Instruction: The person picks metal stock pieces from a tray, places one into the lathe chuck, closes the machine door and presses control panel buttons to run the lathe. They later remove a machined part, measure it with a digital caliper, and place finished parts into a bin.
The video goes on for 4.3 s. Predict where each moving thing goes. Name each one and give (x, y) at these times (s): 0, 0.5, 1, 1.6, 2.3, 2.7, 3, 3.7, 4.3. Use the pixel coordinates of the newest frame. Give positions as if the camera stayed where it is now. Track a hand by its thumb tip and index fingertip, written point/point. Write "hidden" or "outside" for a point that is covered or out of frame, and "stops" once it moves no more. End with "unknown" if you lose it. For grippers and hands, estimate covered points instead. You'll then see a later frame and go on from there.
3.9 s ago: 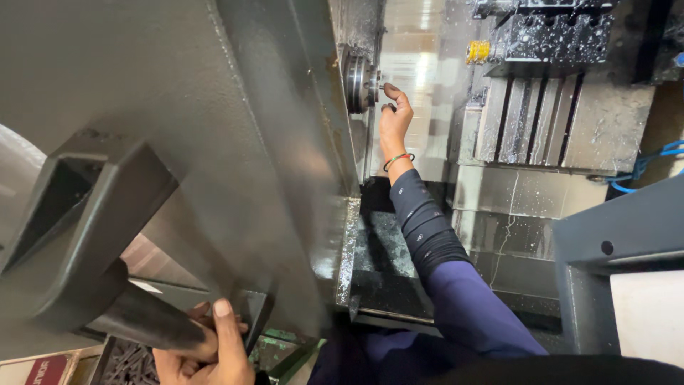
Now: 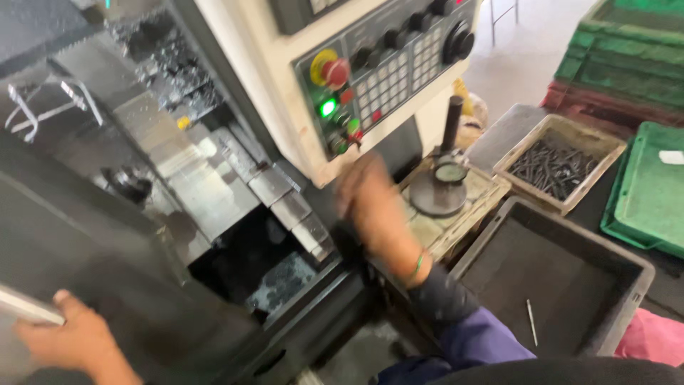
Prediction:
gray sliding lathe door with window and steel handle: (75, 257) (75, 257) (75, 257) (75, 257) (75, 257) (75, 257) outside (102, 224) (146, 172)
dark metal stock pin: hidden (270, 254) (167, 170) (154, 180) (155, 180) (155, 182) (141, 176) hidden hidden
left hand: (68, 303)/(41, 316) (86, 292)/(68, 313) (94, 317)/(84, 334) (115, 354)/(102, 369) (123, 365)/(122, 384) (127, 360)/(122, 371) (106, 327)/(100, 336) (210, 230)/(211, 238) (263, 194)/(262, 203)
right hand: (361, 186)/(351, 180) (272, 256)/(272, 250) (167, 165)/(177, 160) (165, 185)/(160, 179) (176, 195)/(162, 183) (177, 194)/(162, 184) (191, 191)/(183, 179) (366, 189)/(372, 169) (348, 230)/(350, 214)

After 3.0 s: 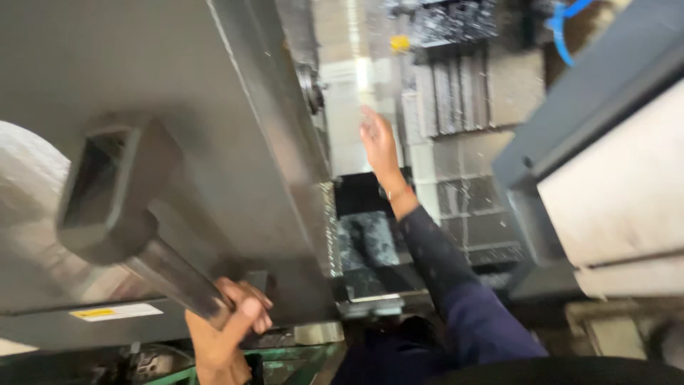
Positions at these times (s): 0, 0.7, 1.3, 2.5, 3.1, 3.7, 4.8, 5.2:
gray sliding lathe door with window and steel handle: (128, 182) (307, 192) (425, 177) outside stops
left hand: (252, 303)/(243, 309) (420, 271)/(409, 273) (520, 269)/(503, 273) (369, 356)/(352, 342) outside outside outside outside
right hand: (363, 132)/(363, 113) (683, 363)/outside (577, 363)/(600, 351) outside outside outside outside outside

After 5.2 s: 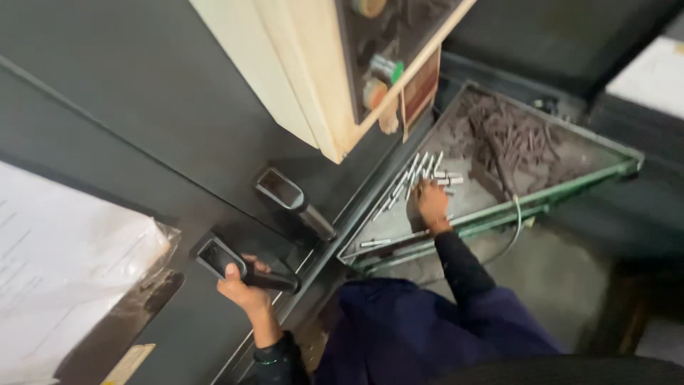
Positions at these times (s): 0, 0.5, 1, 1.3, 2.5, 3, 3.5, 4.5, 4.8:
gray sliding lathe door with paper sheet and dark handle: (96, 251) (75, 270) (48, 328) outside outside stops
shiny stepped metal pin: hidden (419, 214) (382, 331) (360, 332) (247, 308) (259, 293) (247, 289) (76, 228) (98, 244)
shiny machined pin with collar: hidden hidden hidden hidden hidden (97, 231) (138, 314) outside outside
left hand: (228, 267)/(248, 259) (240, 257)/(258, 252) (250, 245)/(267, 251) (181, 330)/(208, 324) (83, 263)/(66, 257) (102, 221)/(95, 218) (133, 305)/(119, 304) outside outside
right hand: (411, 186)/(419, 180) (418, 218)/(421, 206) (392, 317)/(387, 312) (374, 318)/(371, 308) (279, 301)/(272, 295) (289, 289)/(283, 281) (277, 280)/(272, 273) (103, 218)/(98, 212) (126, 234)/(126, 225)

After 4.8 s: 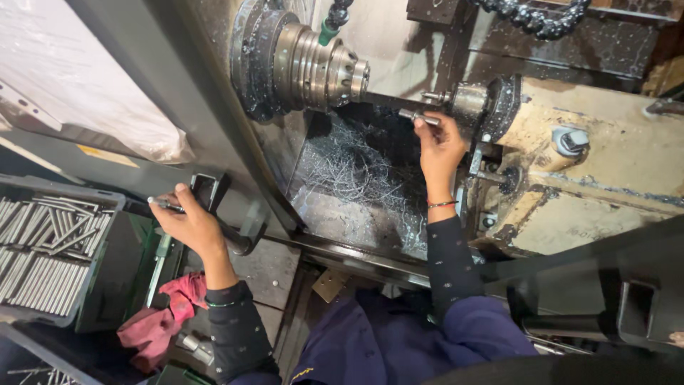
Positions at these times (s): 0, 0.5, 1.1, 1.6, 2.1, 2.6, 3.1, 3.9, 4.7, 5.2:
gray sliding lathe door with paper sheet and dark handle: (107, 112) (107, 112) (107, 112) (107, 112) (186, 134) (284, 156) (414, 189) (364, 267) stops
shiny stepped metal pin: (419, 117) (383, 89) (375, 85) (369, 80) (384, 100) hidden hidden hidden hidden hidden
shiny machined pin with collar: (164, 203) (165, 203) (161, 209) (158, 206) (168, 178) (295, 191) (424, 227) (433, 225) (416, 310) (416, 320)
left hand: (178, 187)/(177, 197) (181, 192)/(180, 200) (179, 200)/(178, 208) (178, 197)/(172, 197) (193, 173)/(192, 171) (319, 193)/(313, 188) (449, 230)/(435, 231) (455, 228)/(443, 228) (408, 292)/(423, 312) (417, 304)/(421, 315)
right hand: (418, 120)/(424, 114) (384, 90)/(386, 85) (372, 90)/(375, 84) (370, 87)/(371, 82) (466, 260)/(472, 246) outside outside outside outside outside

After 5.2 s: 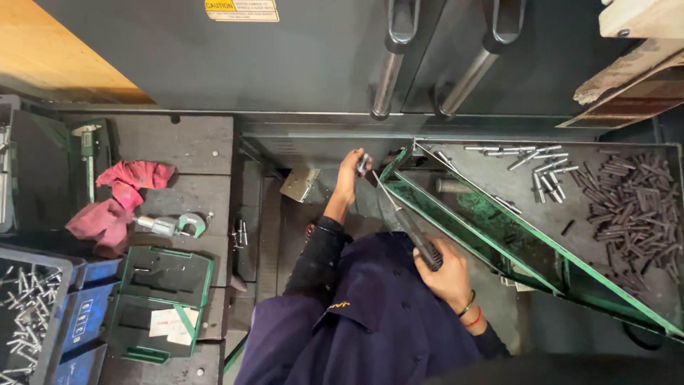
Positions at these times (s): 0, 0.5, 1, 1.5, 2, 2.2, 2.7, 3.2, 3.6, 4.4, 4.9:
shiny machined pin with collar: (363, 164) (368, 168) (379, 171) (357, 178) (313, 207) (276, 210) (208, 248) (189, 261) (189, 244) (201, 246) (195, 243)
black air blow gun with hose: (417, 235) (427, 242) (433, 251) (584, 201) hidden hidden hidden hidden hidden hidden hidden
green digital micrometer: (171, 226) (171, 226) (171, 226) (171, 226) (171, 226) (171, 226) (160, 219) (167, 207) (186, 203) (182, 234) (158, 230)
left hand: (361, 149)/(367, 158) (369, 155)/(374, 162) (378, 159)/(384, 167) (361, 191)/(360, 176) (322, 214)/(309, 208) (286, 216)/(274, 213) (218, 252)/(205, 256) (199, 261)/(186, 262) (197, 248)/(187, 243) (209, 249)/(198, 245) (203, 250)/(190, 241)
right hand: (415, 253)/(423, 237) (424, 258)/(433, 241) (431, 266)/(439, 250) (559, 201)/(579, 198) (526, 150)/(553, 155) (439, 139)/(462, 133) (169, 206)/(164, 191) (161, 195)/(165, 179) (161, 169)/(177, 167) (177, 202)/(188, 218) (153, 193)/(169, 203)

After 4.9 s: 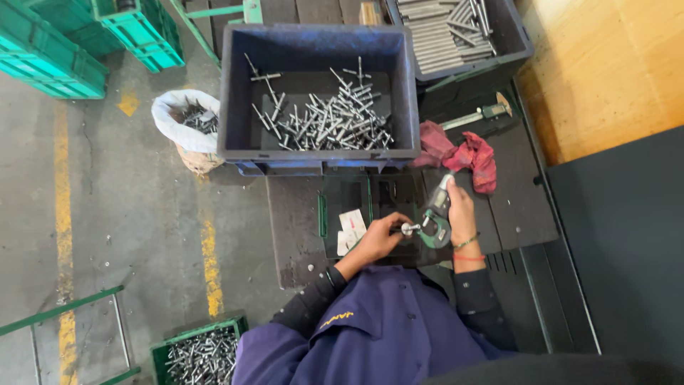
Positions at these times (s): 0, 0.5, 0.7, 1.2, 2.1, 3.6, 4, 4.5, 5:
shiny machined pin with collar: (409, 228) (416, 219) (417, 217) (425, 218) (432, 236) (432, 243) stops
green digital micrometer: (436, 212) (440, 198) (440, 196) (453, 188) (463, 201) (461, 210) stops
left hand: (403, 235)/(411, 224) (409, 225)/(418, 213) (409, 222)/(420, 209) (413, 220)/(429, 207) (413, 226)/(435, 217) (414, 235)/(433, 227) (412, 236)/(434, 227) stops
right hand: (452, 182)/(441, 194) (460, 169)/(446, 176) (460, 168)/(447, 173) (472, 166)/(463, 162) (485, 182)/(478, 174) (480, 189)/(472, 180) (476, 189)/(476, 173) (468, 191)/(470, 180) (471, 189)/(470, 183)

